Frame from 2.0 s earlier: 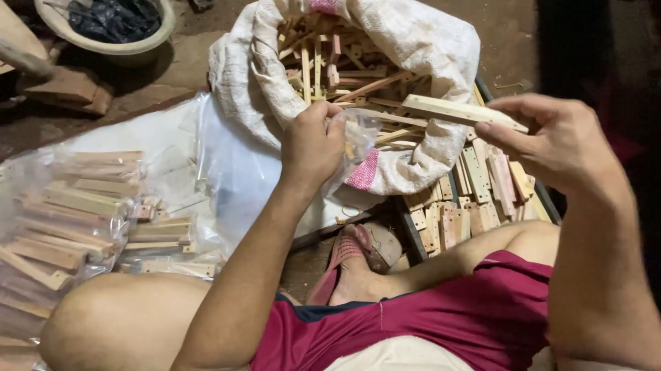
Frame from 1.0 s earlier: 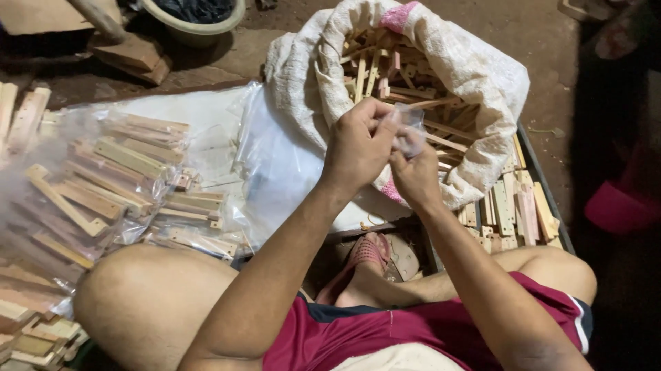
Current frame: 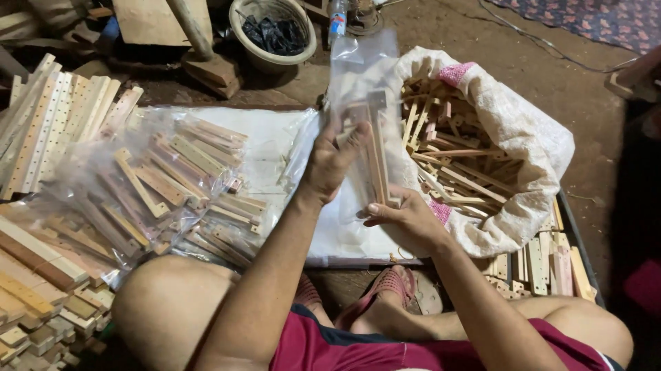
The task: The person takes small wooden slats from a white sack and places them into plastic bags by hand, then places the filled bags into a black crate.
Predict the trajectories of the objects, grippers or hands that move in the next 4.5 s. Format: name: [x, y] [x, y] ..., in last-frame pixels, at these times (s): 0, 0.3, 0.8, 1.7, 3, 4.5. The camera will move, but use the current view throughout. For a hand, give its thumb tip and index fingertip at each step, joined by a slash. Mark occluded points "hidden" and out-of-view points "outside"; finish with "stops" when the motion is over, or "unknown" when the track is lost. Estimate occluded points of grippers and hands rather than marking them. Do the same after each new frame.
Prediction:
white woven sack with pink stripe: [470, 149] [470, 149] [470, 149] [470, 149] [426, 147] [361, 87]
clear plastic bag: [367, 129] [349, 164] [330, 183] [222, 139] [216, 128] [216, 128]
wide pale wooden slat: [364, 160] [344, 195] [327, 210] hidden hidden hidden
left hand: [373, 124]/[367, 105] [330, 96]/[338, 102] [329, 140]/[326, 137] [252, 141]/[239, 147] [382, 126]/[337, 103] [281, 86]/[267, 80]
right hand: [369, 209]/[366, 200] [358, 230]/[356, 223] [355, 240]/[357, 238] [267, 156]/[272, 152] [498, 173]/[565, 186] [440, 102]/[457, 102]

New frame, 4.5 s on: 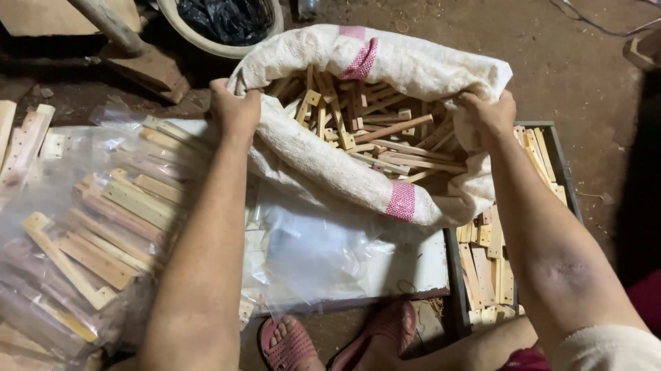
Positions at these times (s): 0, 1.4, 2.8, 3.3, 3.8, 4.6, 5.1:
white woven sack with pink stripe: [372, 124] [344, 126] [363, 115] [367, 119] [374, 131] [372, 122] [372, 122]
clear plastic bag: hidden hidden hidden hidden [340, 260] [381, 271] [402, 298]
left hand: [252, 93]/[232, 83] [427, 206]/[431, 186] [484, 210]/[474, 173] [414, 188]/[392, 167] [347, 201]/[341, 180] [341, 230]/[351, 265] [351, 220]/[409, 276]
right hand: [457, 97]/[477, 94] [472, 160]/[480, 155] [501, 155]/[514, 151] [486, 155]/[497, 137] [372, 232]/[382, 236] [416, 231]/[408, 227] [444, 248]/[434, 237]

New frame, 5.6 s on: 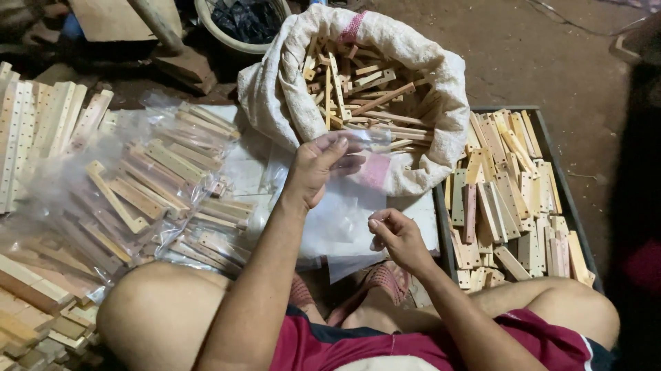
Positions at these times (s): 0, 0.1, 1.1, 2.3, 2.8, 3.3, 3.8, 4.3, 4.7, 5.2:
clear plastic bag: [353, 206] [352, 204] [394, 180] [408, 180] [407, 183] [408, 178] [414, 183] [411, 191] [401, 190] [399, 154]
wide tan wooden slat: hidden hidden hidden [519, 163] [415, 173] hidden hidden hidden hidden hidden
wide pale wooden slat: [498, 209] [498, 209] [498, 209] [498, 209] [498, 209] [498, 209] [494, 190] [468, 156] [421, 168] hidden
left hand: [345, 139]/[351, 134] [347, 141]/[349, 135] [414, 167]/[378, 169] [400, 171]/[399, 172] [403, 159]/[402, 161] [397, 158]/[397, 159] [407, 161]/[407, 161] [400, 162]/[400, 160] [401, 157]/[402, 157] [379, 116]/[382, 115]
right hand: [371, 223]/[369, 222] [369, 224]/[367, 224] [400, 172]/[404, 183] [520, 167]/[519, 169] [409, 191]/[419, 195] [474, 130]/[479, 140] [484, 205]/[491, 206] [443, 156]/[454, 160] [404, 190]/[418, 186] [418, 145]/[412, 127]

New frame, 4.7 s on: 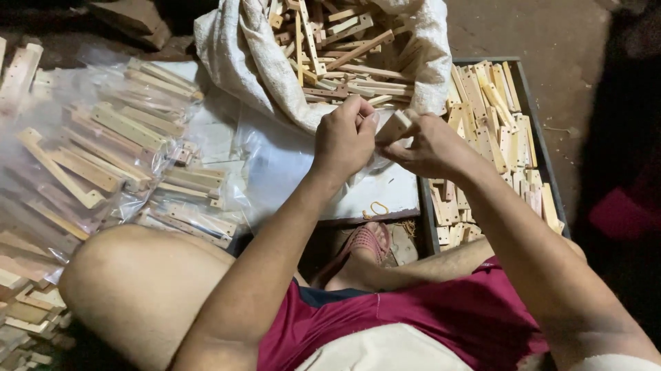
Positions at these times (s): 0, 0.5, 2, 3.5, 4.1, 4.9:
clear plastic bag: [374, 155] [368, 113] [354, 94] [379, 146] [357, 156] [325, 151]
wide tan wooden slat: hidden hidden [350, 117] [355, 171] hidden hidden
wide pale wooden slat: [393, 129] hidden [344, 96] [348, 161] hidden hidden
left hand: [372, 119]/[373, 119] [344, 72]/[348, 71] [269, 64]/[284, 77] [306, 127]/[316, 133] [345, 152]/[336, 128] [310, 147]/[309, 148]
right hand: [377, 155]/[391, 150] [388, 102]/[381, 83] [394, 108]/[399, 112] [431, 139]/[419, 113] [370, 150]/[365, 151] [356, 82]/[356, 81]

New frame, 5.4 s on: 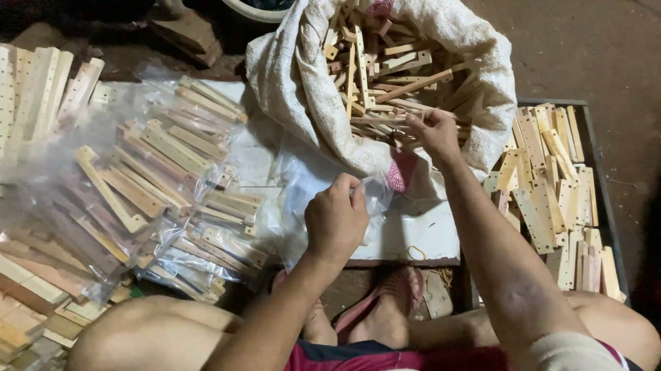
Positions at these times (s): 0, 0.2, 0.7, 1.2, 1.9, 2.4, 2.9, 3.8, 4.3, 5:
clear plastic bag: [374, 201] [373, 201] [368, 207] [366, 207] [371, 194] [367, 191] [368, 214] [374, 216] [383, 205] [428, 193]
thin pinkish wooden slat: [418, 108] [422, 106] [439, 179] hidden hidden hidden hidden hidden hidden hidden
thin yellowish wooden slat: hidden hidden hidden hidden [387, 107] [381, 77] [469, 175] hidden hidden hidden
left hand: [359, 192]/[356, 192] [358, 189]/[357, 190] [355, 189]/[351, 196] [355, 191]/[357, 195] [354, 193]/[355, 199] [352, 189]/[354, 196] [355, 194]/[353, 198] [371, 202]/[371, 202] [361, 205]/[362, 208] [403, 198]/[407, 196]
right hand: [399, 117]/[407, 122] [475, 95]/[470, 97] [500, 158]/[505, 154] [367, 203]/[371, 211] [383, 116]/[392, 108] [404, 103]/[404, 104] [562, 165]/[549, 145] [377, 205]/[377, 193] [402, 197]/[402, 192] [441, 129]/[422, 124]

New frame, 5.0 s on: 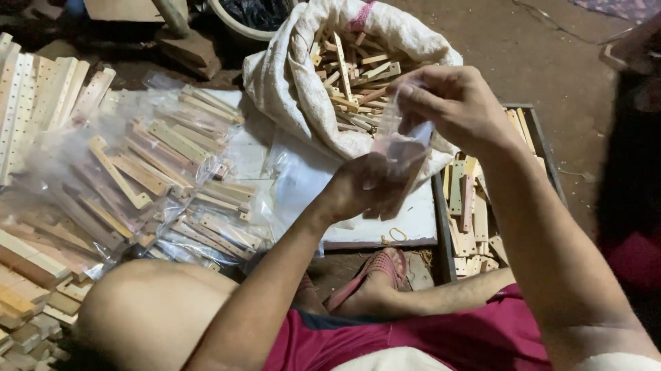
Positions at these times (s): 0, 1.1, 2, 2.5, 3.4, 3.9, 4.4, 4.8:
clear plastic bag: [398, 155] [364, 189] [380, 170] [378, 167] [186, 150] [81, 190] [91, 191] [91, 191]
thin yellowish wooden slat: hidden [377, 186] [390, 184] [398, 182] [212, 158] [96, 177] [96, 193] [96, 193]
left hand: [380, 165]/[383, 165] [372, 161]/[377, 152] [372, 151]/[374, 142] [399, 203]/[392, 178] [218, 169]/[209, 176] [105, 185]/[75, 192] [184, 155]/[216, 151] [309, 125]/[318, 126]
right hand: [403, 93]/[389, 93] [351, 203]/[357, 211] [401, 151]/[398, 150] [401, 114]/[387, 120] [226, 202]/[242, 203] [121, 239]/[129, 233] [175, 181]/[166, 147] [377, 202]/[383, 200]

